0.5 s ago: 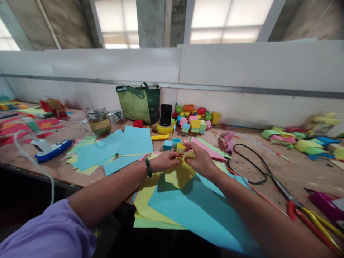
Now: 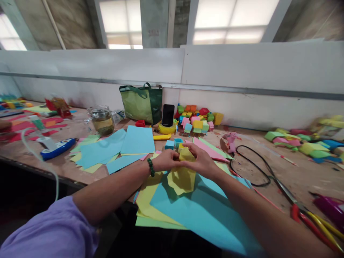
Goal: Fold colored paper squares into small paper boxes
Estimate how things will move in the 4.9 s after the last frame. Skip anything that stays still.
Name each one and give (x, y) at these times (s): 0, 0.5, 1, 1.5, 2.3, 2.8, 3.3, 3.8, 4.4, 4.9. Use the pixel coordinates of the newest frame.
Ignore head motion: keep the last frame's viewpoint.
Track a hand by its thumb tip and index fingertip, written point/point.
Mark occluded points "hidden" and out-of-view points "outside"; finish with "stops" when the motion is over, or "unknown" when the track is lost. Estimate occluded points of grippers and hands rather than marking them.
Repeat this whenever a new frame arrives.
creased yellow paper square: (182, 176) (189, 170) (187, 165) (185, 165) (182, 167) (186, 165) (187, 174) (189, 179) (189, 182) (188, 184)
left hand: (183, 166)/(179, 167) (186, 159)/(186, 158) (187, 156)/(195, 147) (189, 160)/(195, 143) (184, 153)/(184, 154) (183, 160)/(181, 160) (187, 159)/(182, 159) (188, 163)/(186, 163) (187, 167)/(186, 168) (187, 171)/(186, 172)
right hand: (181, 161)/(181, 147) (189, 156)/(185, 144) (195, 153)/(195, 139) (194, 154)/(192, 146) (187, 156)/(187, 145) (188, 158)/(186, 148) (189, 159)/(188, 158) (189, 164)/(190, 164) (188, 167)/(185, 165) (188, 171)/(186, 170)

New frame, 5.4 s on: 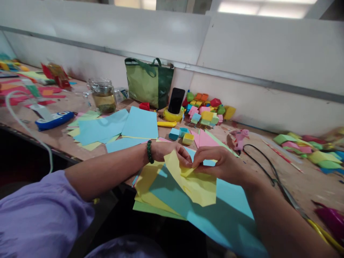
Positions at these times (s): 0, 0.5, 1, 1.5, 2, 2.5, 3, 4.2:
creased yellow paper square: (192, 181) (191, 183) (189, 172) (190, 160) (191, 158) (191, 160) (191, 161) (192, 156)
left hand: (195, 170)/(190, 168) (194, 170)/(197, 167) (193, 159)/(189, 155) (195, 149)/(186, 145) (196, 147)/(187, 144) (189, 148)/(188, 148) (186, 149)/(187, 148) (192, 147)/(189, 150)
right hand: (194, 169)/(192, 170) (195, 167)/(193, 172) (198, 157)/(194, 163) (204, 147)/(198, 149) (196, 146)/(197, 147) (197, 148)/(196, 150) (195, 146)/(195, 149) (201, 140)/(201, 134)

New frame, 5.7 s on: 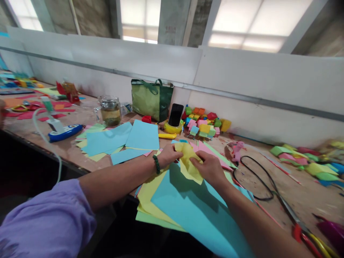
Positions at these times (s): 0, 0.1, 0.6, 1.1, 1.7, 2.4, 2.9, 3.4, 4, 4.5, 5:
creased yellow paper square: (189, 163) (189, 163) (189, 167) (189, 166) (189, 166) (187, 170) (188, 177) (190, 182) (191, 181) (190, 178) (190, 174)
left hand: (182, 156)/(184, 153) (181, 156)/(184, 154) (181, 161)/(185, 161) (179, 162)/(185, 161) (180, 162)/(184, 161) (180, 163)/(184, 163) (181, 166)/(183, 169) stops
right hand: (193, 158)/(193, 160) (193, 158)/(193, 157) (192, 160)/(193, 162) (191, 169)/(193, 167) (191, 161)/(192, 162) (188, 162)/(189, 162) (192, 165)/(190, 162) (193, 169)/(187, 164) (192, 167)/(191, 167) (193, 169)/(190, 171) (192, 163)/(189, 160)

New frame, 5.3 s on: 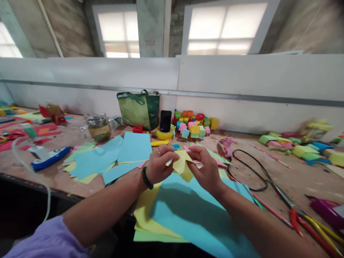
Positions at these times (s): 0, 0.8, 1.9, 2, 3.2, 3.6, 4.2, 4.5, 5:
creased yellow paper square: (183, 164) (185, 175) (183, 178) (183, 179) (183, 177) (183, 183) (178, 186) (182, 179) (187, 177)
left hand: (177, 160)/(179, 159) (183, 162)/(184, 157) (181, 167)/(181, 167) (179, 169)/(179, 169) (178, 168)/(179, 170) (178, 172)/(179, 174) (177, 170)/(180, 174) (176, 168)/(178, 171) (177, 165)/(179, 168)
right hand: (187, 161)/(189, 150) (186, 160)/(182, 160) (185, 170)/(183, 171) (184, 170)/(183, 171) (183, 157)/(181, 159) (179, 170)/(180, 172) (179, 170)/(182, 172) (183, 160)/(184, 166) (184, 168)/(184, 166)

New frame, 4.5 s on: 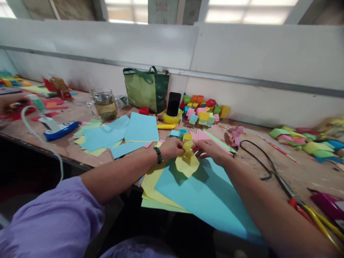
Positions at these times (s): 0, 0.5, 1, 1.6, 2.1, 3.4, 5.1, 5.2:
creased yellow paper square: (188, 162) (192, 160) (192, 160) (189, 163) (190, 168) (187, 167) (191, 155) (192, 155)
left hand: (182, 151)/(184, 154) (184, 148)/(185, 151) (187, 146)/(187, 149) (186, 148)/(189, 150) (183, 152)/(189, 154) (182, 155)/(189, 151) (192, 134)/(204, 147) (196, 139)/(204, 143)
right hand: (191, 144)/(191, 150) (190, 152)/(190, 150) (190, 151)/(189, 145) (189, 153)/(186, 145) (189, 153)/(189, 154) (191, 152)/(190, 154) (199, 142)/(192, 140) (198, 143)/(192, 141)

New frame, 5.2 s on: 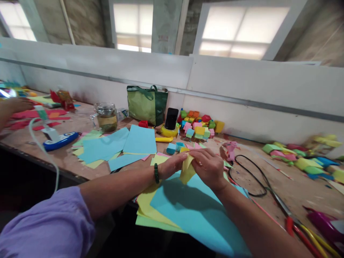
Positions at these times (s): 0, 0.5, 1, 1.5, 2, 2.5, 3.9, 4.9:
creased yellow paper square: (188, 169) (184, 170) (183, 171) (196, 151) (185, 147) (190, 171) (189, 168) (194, 161)
left hand: (191, 153)/(199, 157) (189, 156)/(195, 160) (189, 153)/(196, 165) (194, 169)/(193, 148) (183, 159)/(187, 156) (181, 172)/(185, 172) (184, 161)/(189, 161) (186, 161)/(187, 159)
right hand: (194, 157)/(188, 155) (192, 157)/(187, 153) (193, 157)/(189, 155) (194, 152)/(194, 149) (184, 156)/(190, 165) (193, 163)/(195, 166) (195, 165)/(192, 164) (199, 157)/(198, 156)

